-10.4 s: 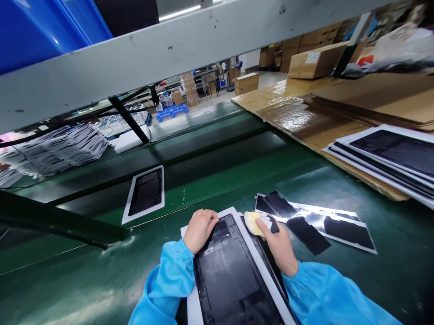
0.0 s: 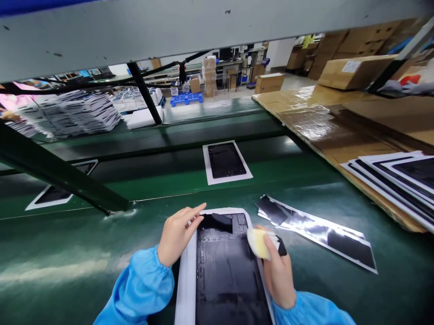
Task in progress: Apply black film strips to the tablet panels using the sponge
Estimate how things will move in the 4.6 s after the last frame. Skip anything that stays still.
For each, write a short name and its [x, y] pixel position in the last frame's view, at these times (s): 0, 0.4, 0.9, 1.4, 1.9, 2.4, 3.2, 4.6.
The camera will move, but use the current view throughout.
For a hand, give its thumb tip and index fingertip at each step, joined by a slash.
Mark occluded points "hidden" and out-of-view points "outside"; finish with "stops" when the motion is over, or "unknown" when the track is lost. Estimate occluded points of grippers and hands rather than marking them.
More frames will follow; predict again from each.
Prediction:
yellow and white sponge: [268, 228] [274, 216] [252, 221] [244, 225] stops
black film strip: [217, 223] [231, 225] [227, 226] stops
left hand: [200, 215]/[206, 207] [216, 216]/[221, 214] [210, 217]/[216, 218] stops

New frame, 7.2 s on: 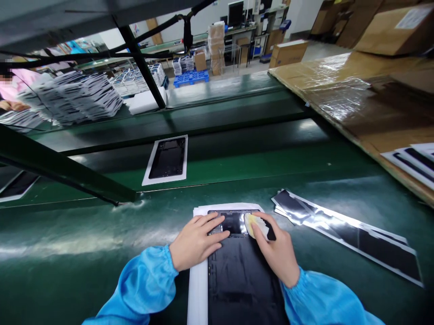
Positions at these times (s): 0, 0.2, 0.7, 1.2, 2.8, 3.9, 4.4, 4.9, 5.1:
yellow and white sponge: [256, 227] [250, 225] [249, 224] [271, 226] [306, 227] hidden hidden [278, 218] [271, 222]
black tablet panel on white foam sheet: [242, 273] [242, 273] [242, 273] [242, 273] [284, 245] [277, 227] [276, 221] [257, 181] [269, 159]
left hand: [221, 241]/[228, 231] [217, 245]/[226, 234] [219, 245]/[224, 232] [221, 238]/[224, 232] [237, 199]/[237, 188] [238, 207]/[242, 198] [236, 204]/[240, 197] [222, 167]/[224, 154] [237, 151]/[239, 137]
right hand: [257, 223]/[253, 216] [247, 223]/[243, 211] [254, 221]/[249, 214] [270, 225]/[266, 215] [312, 224]/[294, 214] unknown

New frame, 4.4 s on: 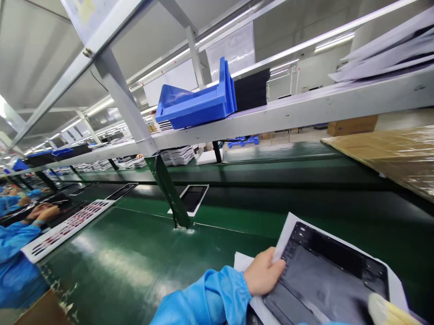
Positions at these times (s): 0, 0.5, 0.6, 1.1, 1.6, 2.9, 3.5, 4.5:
yellow and white sponge: hidden [348, 311] [334, 308] [319, 307] hidden outside outside outside
black tablet panel on white foam sheet: [329, 287] [300, 232] [311, 217] [433, 177] [407, 220] [385, 222] stops
black film strip: hidden hidden hidden hidden [376, 308] [387, 317] outside [319, 284]
left hand: [282, 262]/[288, 257] [267, 215]/[270, 206] [283, 205]/[285, 194] [358, 170]/[355, 166] [370, 212]/[355, 205] outside/[385, 306] outside [325, 289]/[329, 293]

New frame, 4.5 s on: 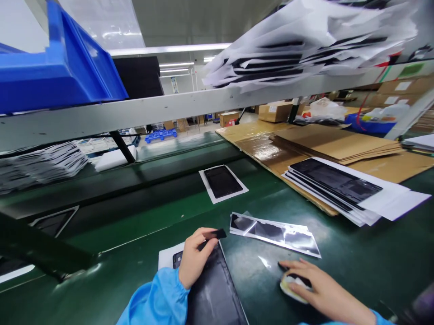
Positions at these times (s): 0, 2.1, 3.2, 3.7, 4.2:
yellow and white sponge: [294, 287] hidden [216, 249] stops
black film strip: [214, 235] [199, 247] [199, 258] stops
left hand: [216, 237]/[220, 236] [184, 243]/[187, 240] [188, 251]/[191, 253] stops

